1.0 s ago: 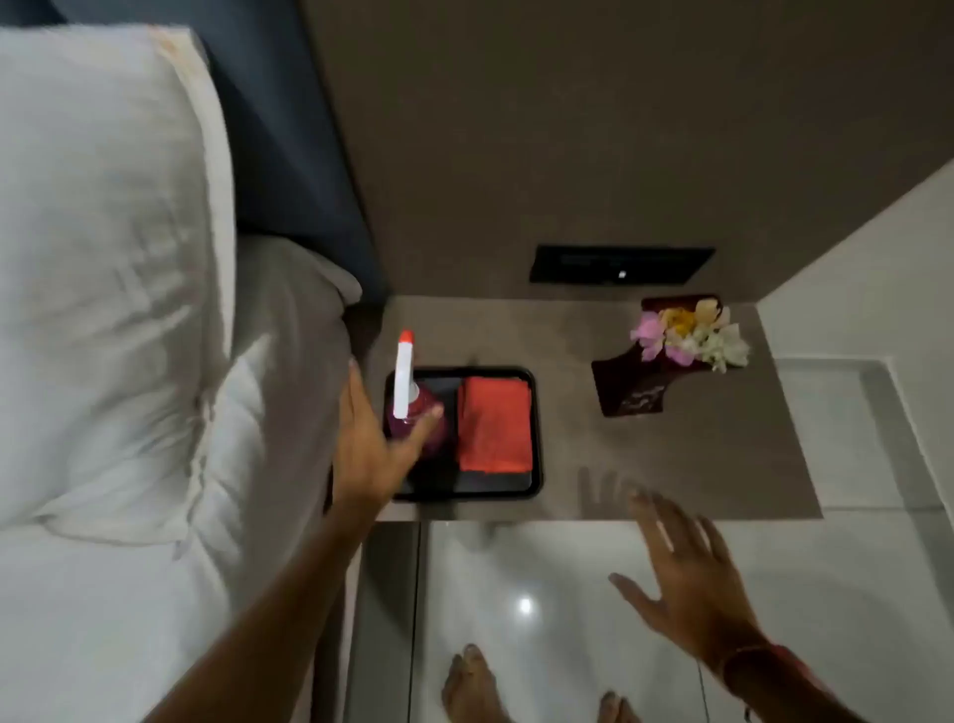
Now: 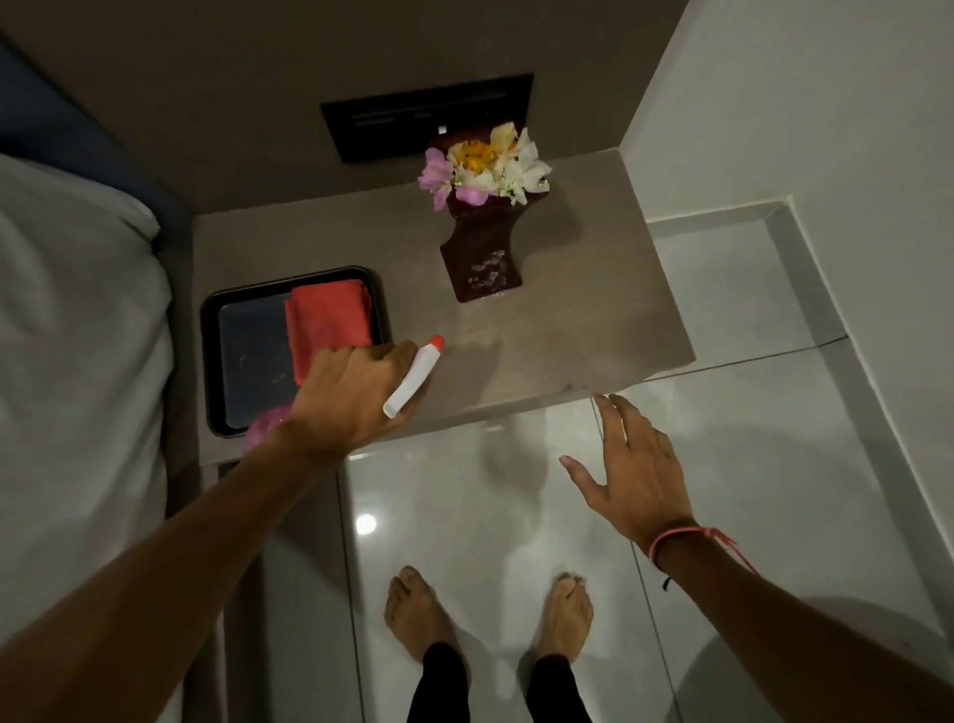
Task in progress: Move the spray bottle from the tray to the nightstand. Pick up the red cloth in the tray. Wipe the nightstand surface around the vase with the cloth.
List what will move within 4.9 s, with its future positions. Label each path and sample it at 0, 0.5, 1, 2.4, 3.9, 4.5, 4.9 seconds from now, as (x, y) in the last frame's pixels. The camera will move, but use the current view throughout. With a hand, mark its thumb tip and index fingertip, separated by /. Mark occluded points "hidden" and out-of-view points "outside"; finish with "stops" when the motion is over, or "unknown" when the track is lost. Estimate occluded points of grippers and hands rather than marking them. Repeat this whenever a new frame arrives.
pink spray bottle: (335, 405) (284, 388) (169, 307) (172, 322) stops
red cloth: (329, 325) (329, 325) (329, 325) (483, 381) (489, 241) (524, 249) (493, 284)
dark red vase with flowers: (481, 218) (481, 218) (481, 218) (481, 218) (479, 170) (480, 187) (477, 184)
left hand: (431, 373)/(403, 361) (379, 332)/(355, 325) (140, 226)/(161, 261) (401, 321)/(358, 293) (489, 121)/(493, 74) (493, 128)/(498, 85) (492, 126)/(496, 81)
right hand: (565, 457)/(602, 399) (537, 457)/(570, 396) (375, 383)/(401, 333) (503, 363)/(482, 362) (476, 269)/(479, 221) (522, 278)/(547, 231) (486, 312)/(476, 272)

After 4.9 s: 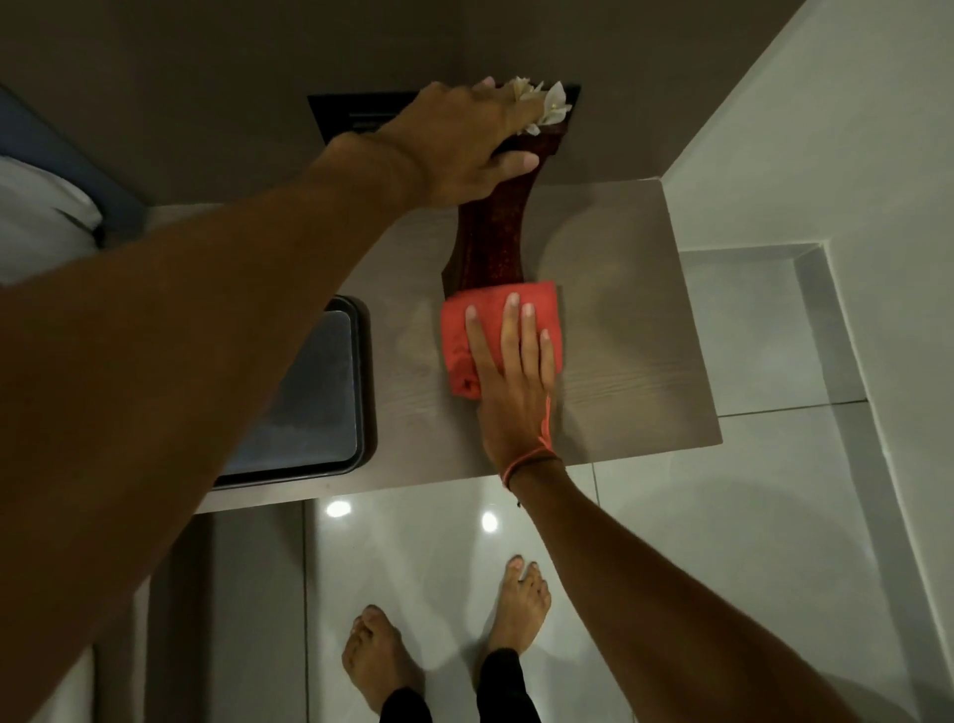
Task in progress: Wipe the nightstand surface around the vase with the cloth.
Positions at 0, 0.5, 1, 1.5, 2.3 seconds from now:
red cloth: (501, 335) (499, 385) (501, 456) (428, 339) (306, 349)
dark red vase with flowers: (495, 213) (497, 236) (513, 254) stops
left hand: (525, 158)/(536, 98) (530, 183)/(550, 112) (537, 267)/(568, 190) (309, 283)/(287, 202) (246, 430)/(214, 360)
right hand: (489, 367)/(483, 318) (481, 428)/(470, 378) (510, 465)/(508, 415) (445, 381)/(435, 324) (318, 356)/(310, 340)

